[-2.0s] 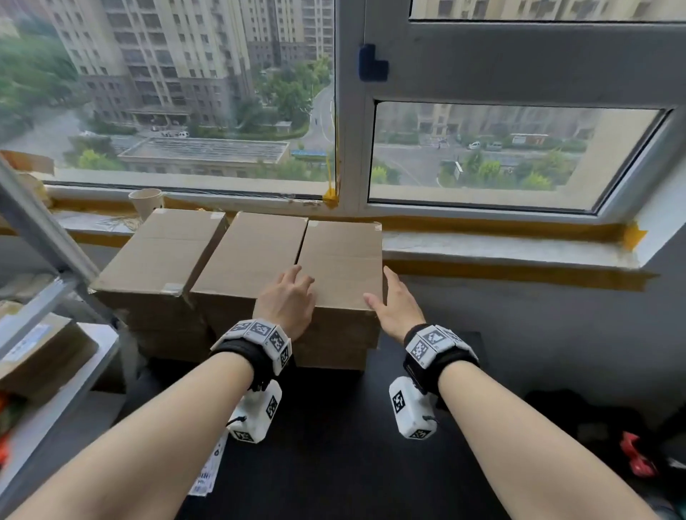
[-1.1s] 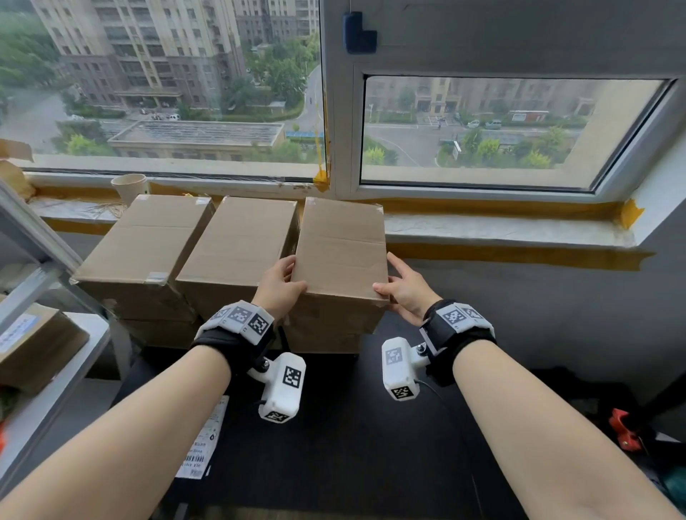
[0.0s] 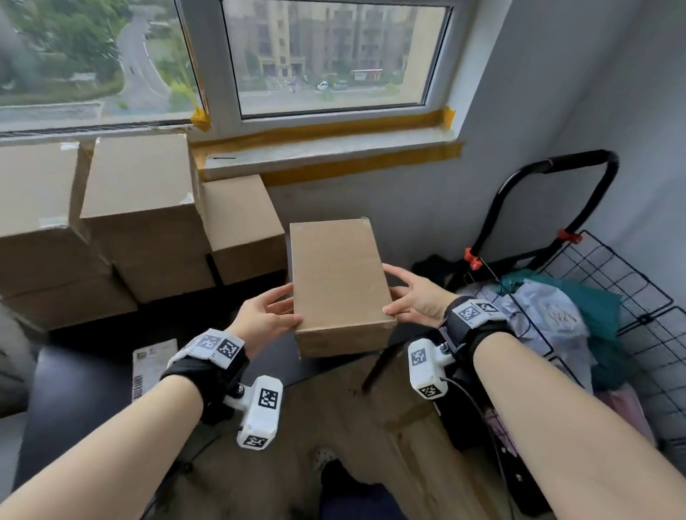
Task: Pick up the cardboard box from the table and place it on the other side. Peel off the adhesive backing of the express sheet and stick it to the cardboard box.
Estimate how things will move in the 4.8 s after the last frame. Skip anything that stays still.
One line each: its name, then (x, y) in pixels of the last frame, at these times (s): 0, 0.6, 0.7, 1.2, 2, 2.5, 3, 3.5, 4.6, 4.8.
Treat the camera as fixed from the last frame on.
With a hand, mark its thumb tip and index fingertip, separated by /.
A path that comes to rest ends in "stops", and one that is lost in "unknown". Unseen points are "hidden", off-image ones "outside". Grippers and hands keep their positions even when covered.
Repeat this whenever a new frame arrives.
brown cardboard box: (340, 284) (272, 312) (267, 311) (265, 308) (270, 290) stops
white printed shipping label: (152, 367) (152, 367) (152, 367) (152, 367) (152, 367) (150, 377) (155, 377) (156, 380) (134, 333) (131, 331)
left hand: (299, 321)/(296, 288) (231, 367)/(228, 326) (226, 365)/(222, 326) (220, 337)/(214, 321) (94, 431)/(97, 425) (112, 443)/(118, 416) (122, 437)/(130, 409) (133, 422)/(136, 406) (112, 331)/(109, 328) (110, 319)/(110, 319)
right hand: (385, 315)/(375, 268) (316, 339)/(306, 293) (309, 336)/(300, 291) (295, 318)/(295, 294) (158, 383)/(165, 375) (149, 418)/(147, 385) (156, 413)/(155, 385) (156, 421)/(156, 391) (135, 302)/(132, 312) (136, 301)/(136, 304)

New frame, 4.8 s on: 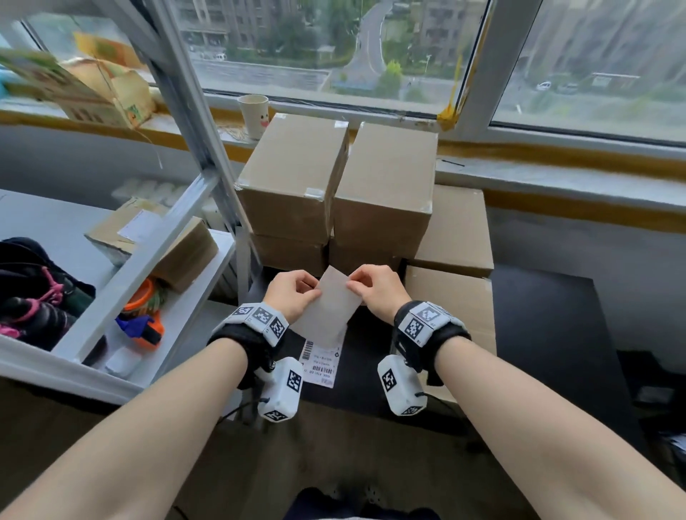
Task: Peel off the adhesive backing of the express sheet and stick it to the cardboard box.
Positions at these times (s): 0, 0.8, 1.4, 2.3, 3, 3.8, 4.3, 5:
white printed shipping label: (328, 307) (343, 287) (343, 274) (347, 293) (339, 299) (333, 299) (350, 296) (381, 289)
white label backing paper: hidden hidden hidden hidden hidden hidden (320, 292) (307, 313)
left hand: (320, 290)/(319, 289) (340, 289)/(348, 273) (337, 268)/(342, 267) (340, 277)/(344, 278) (338, 286)/(336, 288) (323, 298)/(326, 296) (300, 294)/(304, 295) (276, 307)/(280, 307)
right hand: (345, 284)/(343, 287) (356, 276)/(353, 275) (343, 271)/(339, 263) (348, 279)/(341, 274) (341, 280)/(335, 284) (346, 291)/(342, 296) (375, 281)/(369, 286) (413, 273)/(407, 277)

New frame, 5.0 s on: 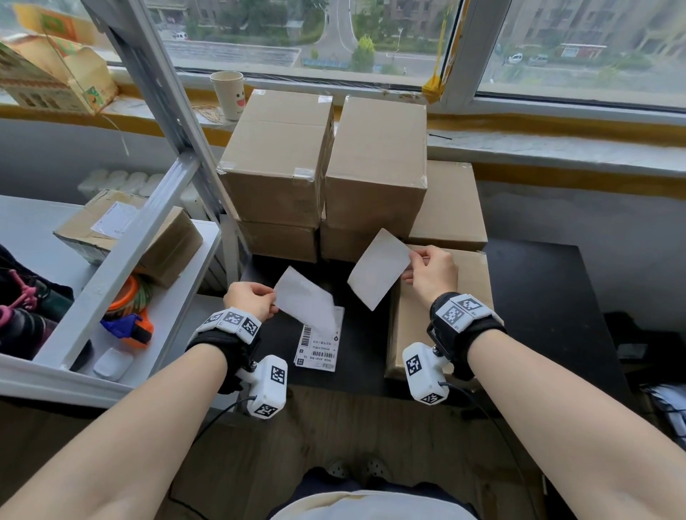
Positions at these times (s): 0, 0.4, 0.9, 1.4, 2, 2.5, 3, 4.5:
white printed shipping label: (378, 269) (376, 271) (377, 281) (354, 272) (407, 281) (447, 281) (448, 291) (447, 303)
white label backing paper: (304, 299) (319, 326) (357, 310) stops
left hand: (271, 295)/(275, 295) (300, 308)/(302, 309) (304, 300)/(308, 297) (360, 289)/(354, 273) (400, 272)/(401, 273) (425, 263)/(430, 265) (428, 291)/(428, 274) (427, 293)/(422, 277)
right hand: (410, 250)/(404, 255) (400, 256)/(396, 261) (397, 270)/(392, 275) (375, 261)/(370, 270) (416, 254)/(403, 277) (473, 283)/(467, 283) (466, 290)/(469, 289) (465, 298)/(472, 293)

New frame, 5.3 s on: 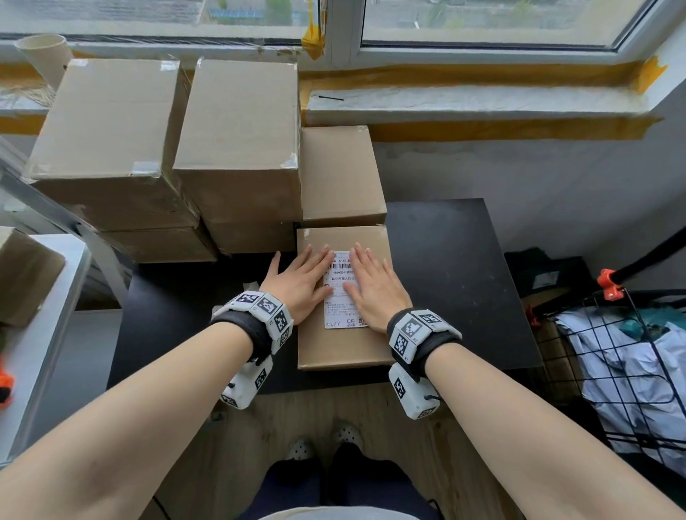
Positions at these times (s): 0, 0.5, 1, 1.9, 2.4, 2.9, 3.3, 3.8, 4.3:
brown cardboard box: (343, 297) (343, 297) (343, 297) (343, 297) (343, 297) (343, 297) (343, 297) (348, 299) (398, 309)
white printed shipping label: (342, 289) (342, 289) (345, 288) (345, 288) (345, 288) (345, 288) (345, 288) (350, 291) (400, 302)
left hand: (332, 286)/(331, 249) (336, 327)/(328, 256) (330, 328)/(328, 255) (336, 322)/(331, 263) (335, 325)/(324, 245) (321, 327)/(313, 246) (321, 324)/(310, 254) (318, 321)/(288, 271) (349, 337)/(355, 290)
right hand: (345, 281)/(352, 248) (335, 297)/(357, 248) (353, 317)/(382, 265) (364, 296)/(386, 258) (362, 250)/(375, 223) (325, 283)/(320, 250) (337, 323)/(323, 295) (384, 318)/(401, 287) (440, 351)/(448, 314)

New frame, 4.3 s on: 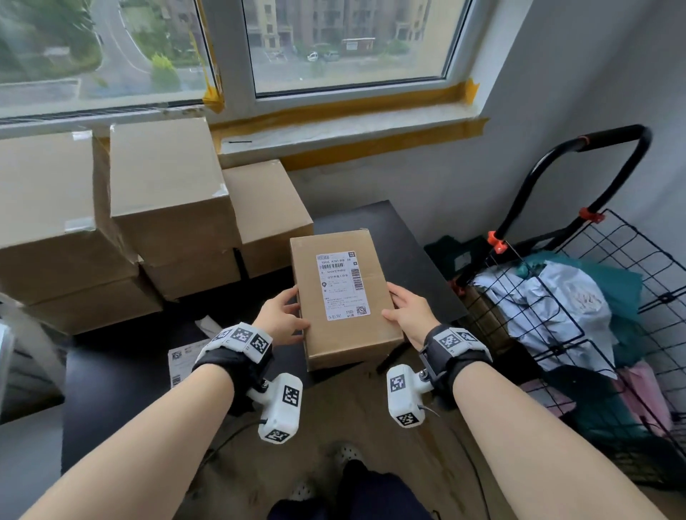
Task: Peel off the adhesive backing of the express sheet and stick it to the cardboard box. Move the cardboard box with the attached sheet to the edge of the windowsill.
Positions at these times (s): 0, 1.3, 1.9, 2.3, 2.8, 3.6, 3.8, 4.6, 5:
brown cardboard box: (345, 297) (364, 204) (364, 199) (376, 192) stops
white printed shipping label: (343, 285) (370, 181) (374, 175) stops
white printed shipping label: (185, 361) (185, 361) (185, 361) (185, 361) (185, 361) (198, 374) (199, 372) (194, 385) (196, 337)
left hand: (308, 325)/(304, 288) (357, 209)/(345, 187) (357, 207)/(349, 204) (318, 249)/(315, 243) (191, 389)/(191, 379) (172, 428)/(169, 402) (177, 426)/(173, 402) (154, 372)/(159, 379) (149, 323)/(158, 328)
right hand: (385, 314)/(384, 286) (408, 198)/(400, 178) (404, 186)/(400, 184) (362, 237)/(356, 229) (248, 341)/(243, 329) (209, 406)/(194, 382) (210, 399)/(200, 384) (190, 356)/(196, 353) (195, 304)/(199, 311)

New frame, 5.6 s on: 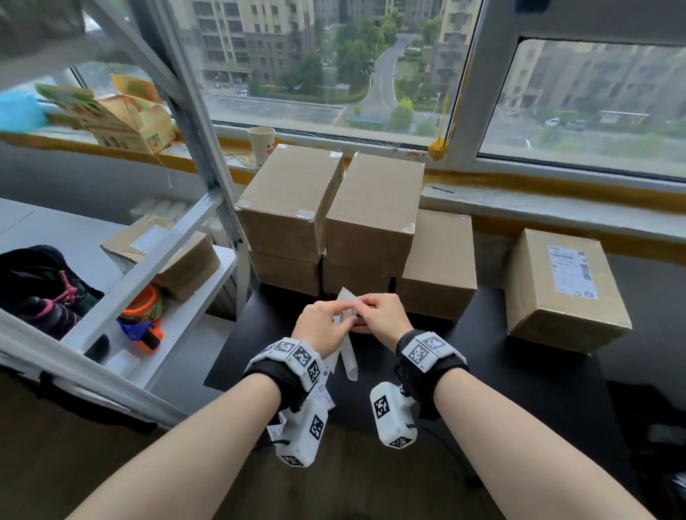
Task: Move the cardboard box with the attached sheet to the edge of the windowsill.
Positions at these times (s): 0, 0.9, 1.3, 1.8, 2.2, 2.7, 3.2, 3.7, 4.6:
white printed shipping label: (343, 311) (352, 315) (350, 316) (346, 322) (342, 329) (338, 330) (363, 335) (367, 336) (375, 301)
white label backing paper: hidden hidden hidden hidden hidden hidden (308, 338) (308, 350) (345, 360)
left hand: (354, 314)/(356, 301) (360, 300)/(361, 301) (355, 297)/(357, 301) (350, 307)/(351, 308) (346, 315)/(346, 315) (312, 322)/(313, 321) (282, 337)/(282, 334) (284, 339)/(288, 338) (368, 318)/(364, 314)
right hand: (354, 306)/(343, 311) (365, 303)/(355, 301) (358, 303)/(350, 298) (354, 310)/(348, 309) (353, 313)/(349, 317) (367, 317)/(361, 321) (394, 319)/(388, 321) (391, 325)/(385, 326) (389, 297)/(381, 300)

